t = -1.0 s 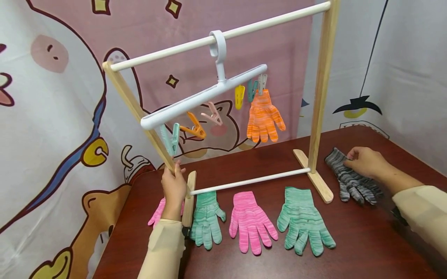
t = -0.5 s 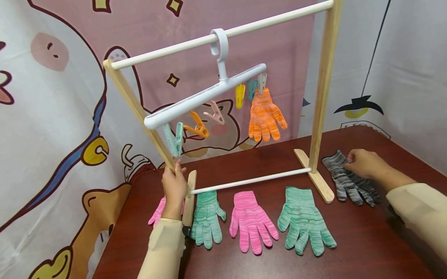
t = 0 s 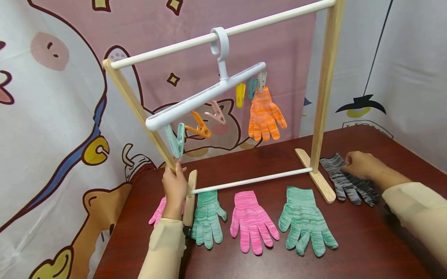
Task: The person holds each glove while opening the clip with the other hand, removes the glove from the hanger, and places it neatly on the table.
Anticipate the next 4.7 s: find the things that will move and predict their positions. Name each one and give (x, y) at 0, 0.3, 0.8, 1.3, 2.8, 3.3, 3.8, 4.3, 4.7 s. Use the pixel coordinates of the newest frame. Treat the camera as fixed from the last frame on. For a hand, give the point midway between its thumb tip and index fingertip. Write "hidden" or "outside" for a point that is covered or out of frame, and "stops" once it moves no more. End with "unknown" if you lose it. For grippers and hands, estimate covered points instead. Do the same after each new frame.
left hand: (180, 159) (180, 159) (180, 159) (180, 159) (183, 161) (168, 158) (207, 152) (244, 119) (254, 106)
right hand: (352, 169) (351, 168) (350, 161) (340, 160) (295, 161) (299, 160) (297, 155) (292, 143) (287, 136)

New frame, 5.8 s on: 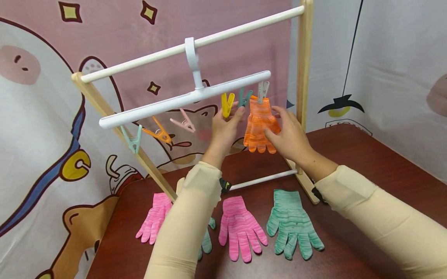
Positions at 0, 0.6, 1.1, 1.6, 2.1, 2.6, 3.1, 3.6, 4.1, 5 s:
orange glove: (261, 126) (268, 140) (270, 142) (272, 143) (274, 146) (275, 150) (272, 154) (272, 155) (275, 161) (279, 168)
white clothes clip: (263, 91) (263, 91) (263, 91) (263, 91) (289, 103) stops
left hand: (247, 104) (253, 109) (265, 121) (278, 107) (282, 100) (292, 105) stops
right hand: (274, 118) (277, 128) (281, 131) (283, 127) (284, 132) (285, 135) (283, 137) (283, 138) (286, 147) (289, 152)

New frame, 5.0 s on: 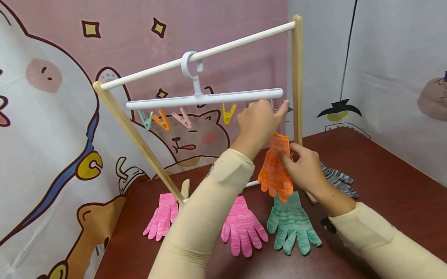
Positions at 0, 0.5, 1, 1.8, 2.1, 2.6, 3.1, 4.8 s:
orange glove: (277, 167) (278, 170) (278, 172) (278, 172) (277, 174) (278, 173) (298, 165) hidden
white clothes clip: (275, 105) (265, 100) stops
left hand: (285, 111) (274, 111) (199, 145) (169, 169) stops
right hand: (286, 153) (288, 156) (287, 156) (286, 157) (285, 159) (285, 158) (305, 145) unknown

